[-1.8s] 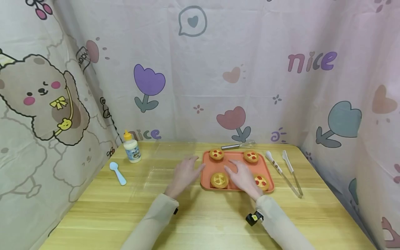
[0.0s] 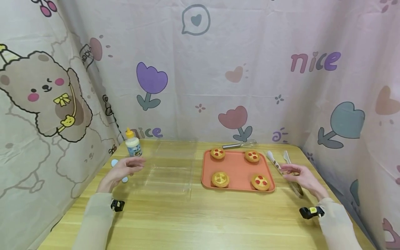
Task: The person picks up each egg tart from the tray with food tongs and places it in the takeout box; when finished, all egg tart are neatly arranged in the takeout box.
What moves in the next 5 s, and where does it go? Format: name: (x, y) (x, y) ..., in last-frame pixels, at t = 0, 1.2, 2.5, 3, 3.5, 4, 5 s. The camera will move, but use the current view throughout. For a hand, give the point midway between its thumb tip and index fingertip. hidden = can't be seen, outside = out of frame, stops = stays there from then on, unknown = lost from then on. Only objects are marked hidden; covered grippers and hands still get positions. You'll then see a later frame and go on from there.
white-tipped metal food tongs: (284, 169) (284, 169) (289, 166) (287, 163) (282, 161) (280, 165) (287, 182)
right hand: (280, 173) (285, 187) (294, 177) (293, 174) (291, 175) (286, 171) (296, 183)

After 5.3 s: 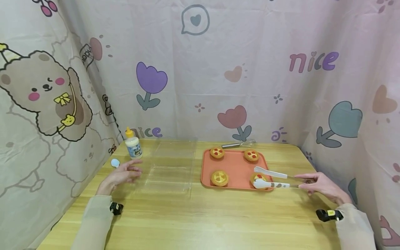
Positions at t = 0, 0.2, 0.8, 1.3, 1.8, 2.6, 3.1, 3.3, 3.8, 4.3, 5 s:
white-tipped metal food tongs: (287, 181) (287, 181) (287, 182) (283, 179) (272, 173) (257, 166) (243, 164) (238, 163) (232, 163) (220, 162) (204, 163)
egg tart with red topping: (259, 181) (259, 181) (259, 180) (255, 176) (245, 170) (233, 163) (218, 161) (213, 160) (207, 159) (196, 159) (180, 160)
right hand: (296, 184) (296, 185) (297, 185) (293, 181) (282, 176) (265, 169) (249, 167) (244, 165) (237, 165) (225, 165) (208, 166)

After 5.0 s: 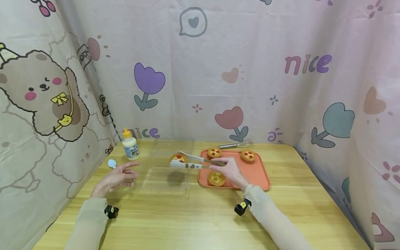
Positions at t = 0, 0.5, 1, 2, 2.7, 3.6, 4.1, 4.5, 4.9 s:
white-tipped metal food tongs: (201, 163) (193, 164) (186, 165) (179, 166) (178, 166) (184, 166) stops
egg tart with red topping: (178, 160) (170, 163) (164, 165) (159, 169) (158, 169) stops
right hand: (205, 166) (196, 167) (189, 166) (181, 167) (180, 166) (186, 166) stops

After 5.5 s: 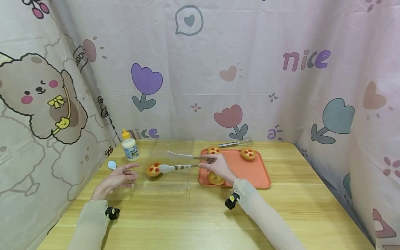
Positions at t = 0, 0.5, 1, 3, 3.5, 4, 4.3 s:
white-tipped metal food tongs: (191, 162) (204, 161) (214, 160) hidden (242, 174) (240, 173) (238, 170)
egg tart with yellow topping: (216, 178) (216, 178) (216, 178) (216, 178) (215, 176) (214, 176) (210, 171)
right hand: (195, 163) (208, 161) (220, 161) unknown

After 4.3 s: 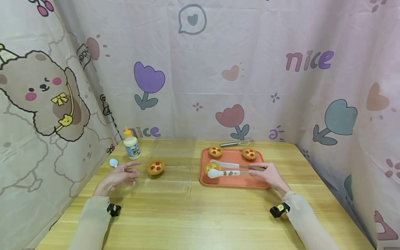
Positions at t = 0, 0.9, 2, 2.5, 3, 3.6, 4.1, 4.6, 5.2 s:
white-tipped metal food tongs: (239, 169) (227, 164) (208, 166) (198, 169) (192, 171) (187, 173) (186, 173) (191, 171) (189, 172)
egg tart with yellow topping: (212, 169) (199, 164) (180, 168) (171, 172) (166, 174) (160, 178) stops
right hand: (246, 170) (234, 164) (215, 165) (203, 169) (197, 170) (191, 172) (190, 172) (195, 169) (193, 170)

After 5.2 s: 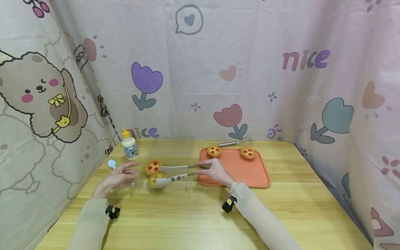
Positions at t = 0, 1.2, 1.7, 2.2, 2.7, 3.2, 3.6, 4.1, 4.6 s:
white-tipped metal food tongs: (188, 172) (203, 164) (219, 161) (228, 162) (239, 160) (251, 159) (259, 159) (269, 158) (271, 159)
right hand: (191, 170) (208, 164) (225, 162) (235, 162) (247, 162) (259, 162) (268, 163) (278, 163) (280, 164)

